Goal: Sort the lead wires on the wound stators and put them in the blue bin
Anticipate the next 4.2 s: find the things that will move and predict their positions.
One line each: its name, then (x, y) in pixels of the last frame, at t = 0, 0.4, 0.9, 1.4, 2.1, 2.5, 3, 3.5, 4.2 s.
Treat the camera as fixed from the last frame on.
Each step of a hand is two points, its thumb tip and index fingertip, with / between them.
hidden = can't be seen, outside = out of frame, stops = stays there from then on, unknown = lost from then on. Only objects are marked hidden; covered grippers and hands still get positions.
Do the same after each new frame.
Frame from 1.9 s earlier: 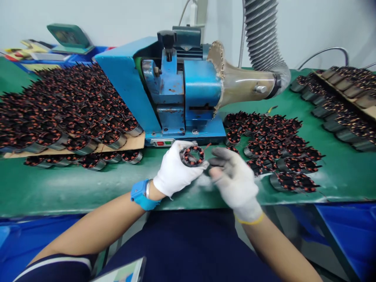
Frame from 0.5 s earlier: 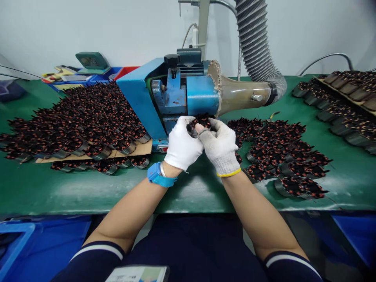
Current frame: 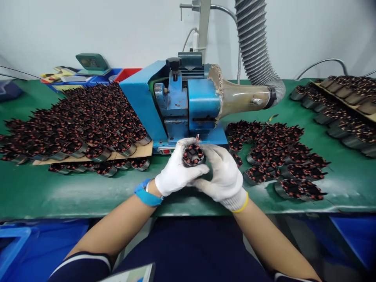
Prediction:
copper-wound stator: (193, 156) (194, 159) (196, 168) (200, 165) (194, 158) (196, 146) (201, 134) (202, 134) (191, 161)
left hand: (207, 170)/(197, 143) (200, 180)/(203, 141) (197, 177)/(206, 161) (209, 174)/(202, 154) (203, 162)/(191, 146) (200, 149)/(192, 135) (205, 136)/(195, 126) (205, 141)/(196, 128) (200, 177)/(201, 149)
right hand: (192, 181)/(200, 147) (204, 173)/(202, 149) (202, 174)/(197, 167) (229, 155)/(224, 156) (213, 141)/(208, 142) (201, 130)/(199, 133) unknown

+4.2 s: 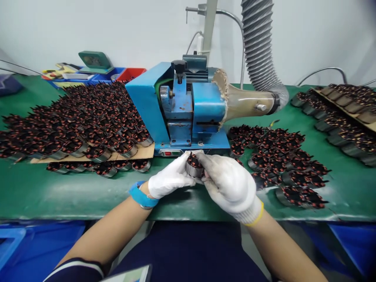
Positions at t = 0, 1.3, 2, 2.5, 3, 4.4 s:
copper-wound stator: (195, 165) (200, 169) (195, 157) (200, 140) (203, 142) (194, 163)
left hand: (204, 182)/(205, 153) (211, 182)/(203, 159) (205, 160)/(193, 146) (206, 142)/(198, 131) (207, 147)/(200, 134) (209, 168)/(194, 151)
right hand: (210, 174)/(198, 152) (232, 150)/(228, 146) (208, 146)/(202, 144) (207, 130)/(203, 130) (212, 137)/(205, 136) (227, 162)/(223, 163)

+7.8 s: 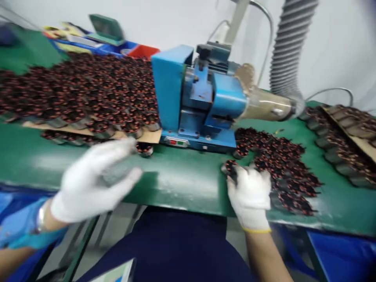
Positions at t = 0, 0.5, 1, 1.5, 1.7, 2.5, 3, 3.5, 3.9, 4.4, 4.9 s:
copper-wound stator: (231, 170) (206, 181) (215, 165) (222, 127) (222, 129) (217, 157) (214, 163) (210, 150) (212, 138) (208, 160) (209, 168)
left hand: (141, 171)/(134, 145) (205, 193)/(211, 162) (218, 172)/(216, 148) (233, 137)/(217, 121) (232, 140)/(219, 122) (206, 167)/(224, 148) (226, 181)/(223, 155) (215, 155)/(214, 139) (216, 143)/(214, 127) (217, 171)/(212, 149) (222, 186)/(223, 159)
right hand: (232, 176)/(235, 169) (215, 192)/(224, 165) (206, 169)/(220, 150) (218, 127)/(217, 128) (217, 131)/(219, 126) (206, 171)/(224, 142) (261, 147)/(245, 155) (222, 132)/(217, 133) (221, 122)/(216, 122) (221, 168)/(224, 152) (223, 182)/(224, 167)

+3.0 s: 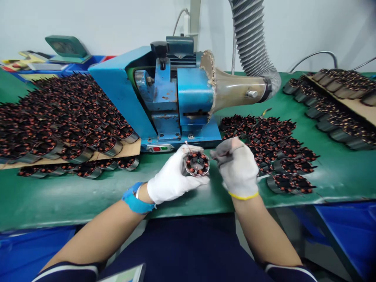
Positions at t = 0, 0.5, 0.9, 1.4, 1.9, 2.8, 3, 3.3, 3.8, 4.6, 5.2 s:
copper-wound stator: (197, 164) (189, 151) (189, 139) (187, 163) (194, 170) (190, 164) (188, 155) (187, 142) (192, 132) (194, 135) (186, 160)
left hand: (208, 181)/(202, 154) (196, 155)/(189, 140) (195, 142)/(188, 127) (199, 171)/(187, 152) (206, 187)/(203, 158) (201, 169)/(192, 148) (198, 159)/(187, 144) (194, 144)/(183, 131) (194, 139)/(187, 125) (198, 143)/(189, 128) (197, 169)/(190, 150)
right hand: (238, 138)/(224, 149) (196, 131)/(193, 133) (194, 120)/(190, 121) (198, 169)/(200, 151) (207, 182)/(204, 167) (229, 136)/(224, 138) (201, 136)/(196, 136) (194, 123)/(192, 124) (197, 117)/(193, 119) unknown

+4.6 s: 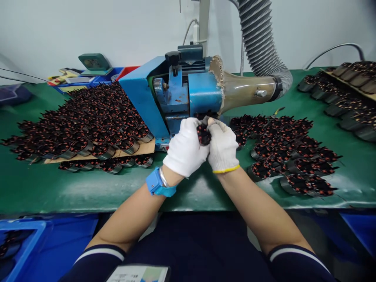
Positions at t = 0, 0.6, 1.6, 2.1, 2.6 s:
copper-wound stator: (203, 134) (196, 156) (197, 148) (202, 133) (203, 137)
left hand: (206, 142)/(198, 127) (206, 165)/(200, 147) (203, 153)/(194, 135) (205, 140)/(199, 121) (205, 145)/(199, 125)

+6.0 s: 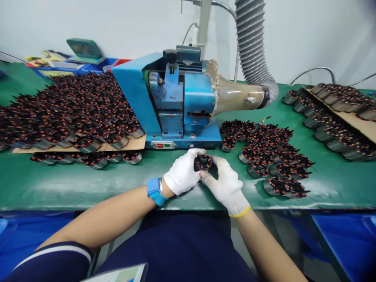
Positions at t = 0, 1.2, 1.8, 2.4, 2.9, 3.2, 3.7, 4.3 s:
copper-wound stator: (203, 164) (203, 121) (194, 150) (191, 146) (190, 153) (190, 151) (194, 146) (192, 140)
left hand: (204, 171)/(204, 151) (205, 136)/(201, 122) (199, 165)/(192, 142) (197, 162)/(196, 137) (198, 158)/(188, 142) (196, 154)/(190, 140) (196, 149)/(191, 137) (194, 141)/(190, 129)
right hand: (203, 172)/(209, 156) (196, 124)/(203, 121) (184, 172)/(195, 141) (198, 160)/(195, 144) (211, 144)/(204, 142) (203, 133)/(198, 133) (200, 129)/(195, 130) (198, 121)/(193, 122)

